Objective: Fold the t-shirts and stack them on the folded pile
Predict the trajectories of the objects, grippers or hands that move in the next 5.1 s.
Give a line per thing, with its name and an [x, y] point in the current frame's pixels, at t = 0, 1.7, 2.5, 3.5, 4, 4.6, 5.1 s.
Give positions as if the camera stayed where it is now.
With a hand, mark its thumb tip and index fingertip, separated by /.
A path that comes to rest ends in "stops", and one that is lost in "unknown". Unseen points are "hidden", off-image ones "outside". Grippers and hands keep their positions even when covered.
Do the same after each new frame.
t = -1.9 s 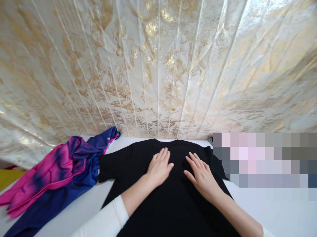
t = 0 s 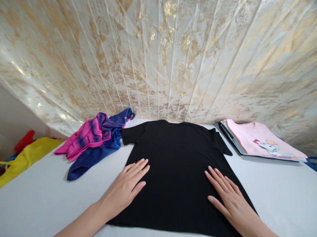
black t-shirt: [177, 168] [180, 172] [179, 172] [173, 163] stops
left hand: [144, 181]/[151, 167] [96, 226]/[109, 212] [111, 230]/[114, 232] [158, 182]/[163, 163] [159, 129]/[154, 123] [160, 145]/[160, 136] [162, 157]/[163, 146]
right hand: [208, 195]/[206, 172] [136, 230]/[136, 221] [144, 216]/[140, 217] [148, 134]/[147, 125] [190, 133]/[191, 128] [199, 151]/[197, 141] [211, 172]/[205, 156]

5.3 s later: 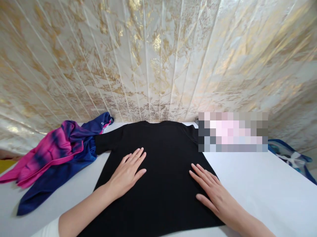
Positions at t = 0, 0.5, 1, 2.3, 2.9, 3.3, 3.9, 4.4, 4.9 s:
left hand: [145, 169]/[147, 154] [155, 181]/[160, 170] [205, 201]/[202, 200] [191, 164]/[191, 165] [188, 161]/[188, 162] [185, 153]/[185, 156] [200, 188]/[197, 187] [190, 169]/[191, 174] unknown
right hand: [198, 191]/[190, 169] [204, 168]/[197, 163] [191, 151]/[188, 148] [203, 143]/[204, 140] [203, 143]/[203, 140] [203, 143]/[202, 140] stops

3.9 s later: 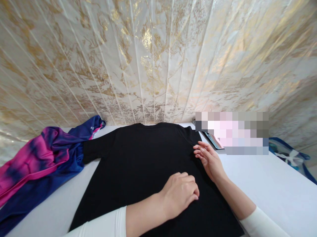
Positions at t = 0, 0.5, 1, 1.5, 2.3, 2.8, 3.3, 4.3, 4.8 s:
left hand: [199, 199]/[196, 198] [188, 179]/[188, 185] unknown
right hand: [200, 148]/[200, 144] [200, 148]/[199, 144] [198, 149]/[198, 144] [188, 156]/[186, 149] [186, 157]/[184, 151] [187, 157]/[183, 152] [187, 158]/[183, 152] [184, 160]/[180, 152] [162, 152]/[160, 143]

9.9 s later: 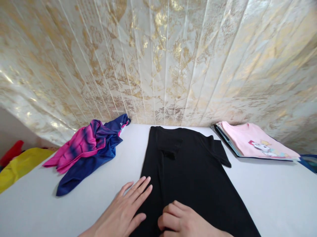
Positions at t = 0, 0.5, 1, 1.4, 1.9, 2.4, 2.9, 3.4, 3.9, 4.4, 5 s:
black t-shirt: [189, 178] [185, 176] [182, 166] [181, 167] [182, 169] [182, 172] [183, 173] [186, 177] [186, 177] [189, 178] [181, 168]
left hand: [143, 209]/[154, 187] [152, 193]/[159, 190] [159, 154]/[162, 152] [162, 152]/[162, 151] [159, 163]/[164, 154] [158, 161]/[166, 153] [159, 173]/[164, 173] [159, 169]/[162, 173] unknown
right hand: outside [175, 171]/[170, 170] [172, 154]/[170, 153] [170, 155]/[169, 153] [167, 156]/[166, 156] [168, 165]/[162, 163] [174, 171]/[168, 170] [180, 179]/[170, 176] [166, 235]/[155, 232] [167, 228]/[158, 227] [170, 158]/[167, 157]

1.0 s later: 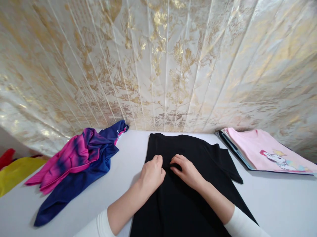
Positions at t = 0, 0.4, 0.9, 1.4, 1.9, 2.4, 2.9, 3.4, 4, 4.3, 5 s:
black t-shirt: [186, 186] [185, 187] [186, 191] [187, 195] [188, 198] [193, 205] [193, 205] [196, 207] [185, 186] [185, 183] [184, 176]
left hand: [159, 168]/[162, 165] [162, 166]/[163, 164] [159, 180]/[164, 168] [158, 178]/[167, 167] [159, 194]/[165, 194] [159, 189]/[162, 194] unknown
right hand: [173, 167]/[171, 167] [172, 169]/[170, 168] [168, 171]/[167, 171] [170, 182]/[163, 180] [177, 191]/[170, 190] [184, 204]/[173, 200] outside outside [172, 174]/[168, 172] [166, 175]/[165, 177] [156, 148]/[157, 138]

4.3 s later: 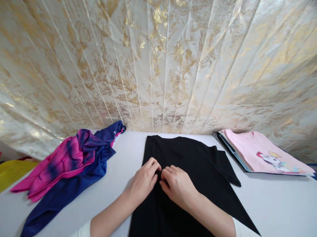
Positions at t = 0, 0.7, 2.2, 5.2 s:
black t-shirt: [184, 187] [183, 180] [175, 179] [174, 194]
left hand: [153, 175]/[161, 172] [165, 187]/[168, 175] [177, 163]/[175, 145] [191, 221]/[206, 221]
right hand: [164, 179]/[164, 181] [155, 150]/[155, 140] [191, 141]/[182, 139] unknown

